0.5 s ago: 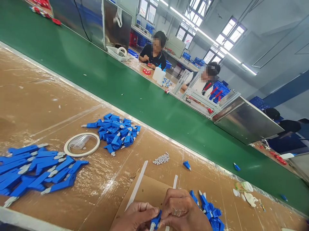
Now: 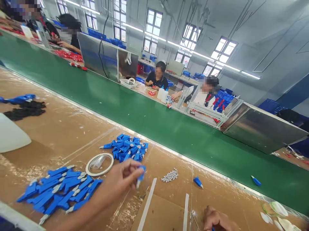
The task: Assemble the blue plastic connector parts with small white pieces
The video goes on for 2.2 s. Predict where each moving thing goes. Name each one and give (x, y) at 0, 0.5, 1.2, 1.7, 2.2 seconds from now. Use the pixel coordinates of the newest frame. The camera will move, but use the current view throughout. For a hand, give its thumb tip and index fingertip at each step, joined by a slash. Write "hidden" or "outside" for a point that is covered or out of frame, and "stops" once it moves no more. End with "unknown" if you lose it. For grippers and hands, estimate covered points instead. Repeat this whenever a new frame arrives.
blue plastic connector with white tip: (198, 182) (198, 182) (193, 190) (165, 205) (152, 206)
left hand: (146, 171)/(142, 173) (136, 159)/(134, 157) (178, 215)/(179, 204) (166, 206)/(167, 191) (150, 206)/(151, 194)

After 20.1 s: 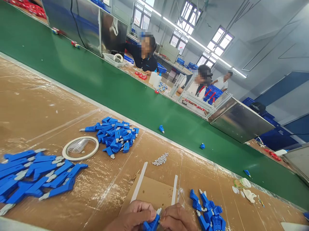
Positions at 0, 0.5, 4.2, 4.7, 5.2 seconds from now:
pile of blue plastic connectors: (115, 135) (115, 135) (115, 135) (121, 130) (144, 115)

